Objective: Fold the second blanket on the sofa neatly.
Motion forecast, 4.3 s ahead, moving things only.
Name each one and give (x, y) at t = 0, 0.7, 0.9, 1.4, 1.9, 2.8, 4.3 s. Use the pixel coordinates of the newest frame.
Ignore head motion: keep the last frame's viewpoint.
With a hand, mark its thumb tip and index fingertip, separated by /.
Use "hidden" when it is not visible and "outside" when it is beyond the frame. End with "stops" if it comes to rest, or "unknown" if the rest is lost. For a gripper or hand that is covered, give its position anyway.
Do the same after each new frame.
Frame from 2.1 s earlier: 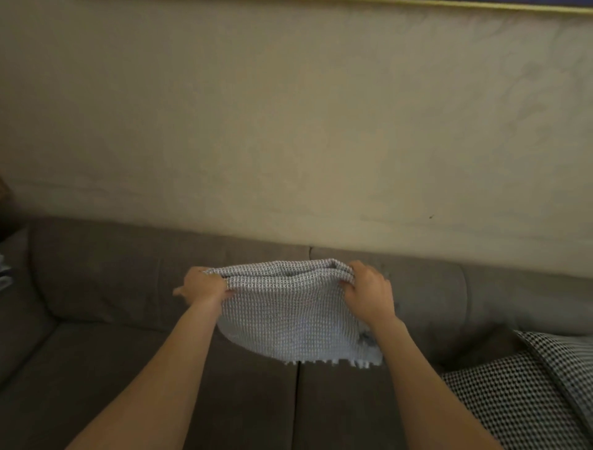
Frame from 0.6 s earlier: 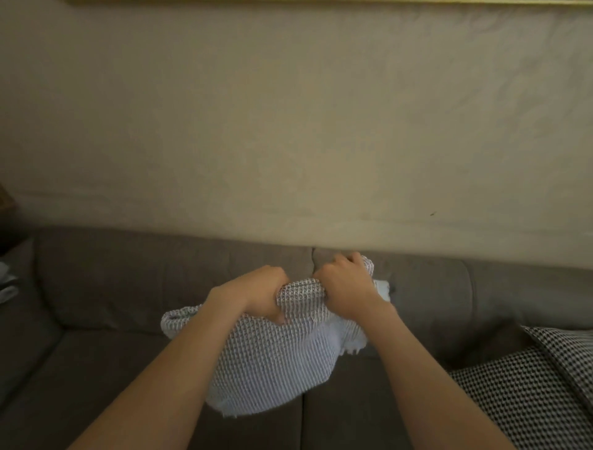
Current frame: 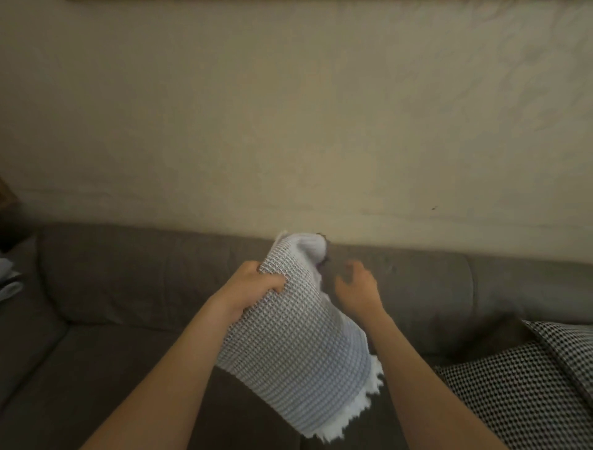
grey and white woven fringed blanket: (298, 339) (284, 323) (284, 333) (273, 326) (281, 326) (294, 327) (267, 313)
left hand: (282, 290)/(276, 286) (268, 275)/(274, 278) (277, 285)/(283, 283) (286, 280)/(294, 287) (284, 313)/(284, 270) (263, 295)/(300, 291) (261, 281)/(255, 280)
right hand: (337, 281)/(343, 271) (327, 304)/(333, 319) (303, 288)/(316, 273) (279, 308)/(293, 277) (301, 291)/(297, 283) (333, 292)/(334, 281) (246, 325)/(281, 284)

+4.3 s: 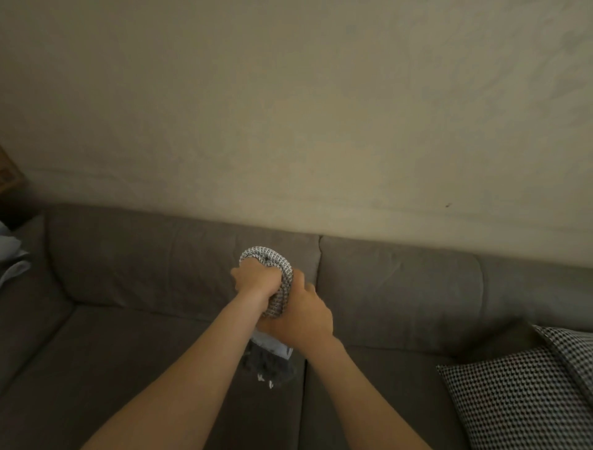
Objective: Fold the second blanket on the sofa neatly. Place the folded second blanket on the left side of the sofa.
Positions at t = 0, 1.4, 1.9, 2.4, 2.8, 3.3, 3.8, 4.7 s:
grey and white woven fringed blanket: (273, 306) (324, 331) (308, 334) (313, 328) (314, 301) (277, 296) (143, 282) (18, 273)
left hand: (268, 273)/(262, 271) (306, 305)/(310, 283) (300, 288)/(309, 283) (280, 265)/(292, 260) (289, 278)/(285, 285) (266, 293)/(254, 272) (123, 263)/(128, 263) outside
right hand: (252, 318)/(288, 278) (357, 254)/(337, 248) (332, 250)/(341, 231) (346, 289)/(328, 282) (345, 263)/(342, 250) (293, 287)/(302, 278) (136, 264)/(150, 276) (24, 245)/(34, 249)

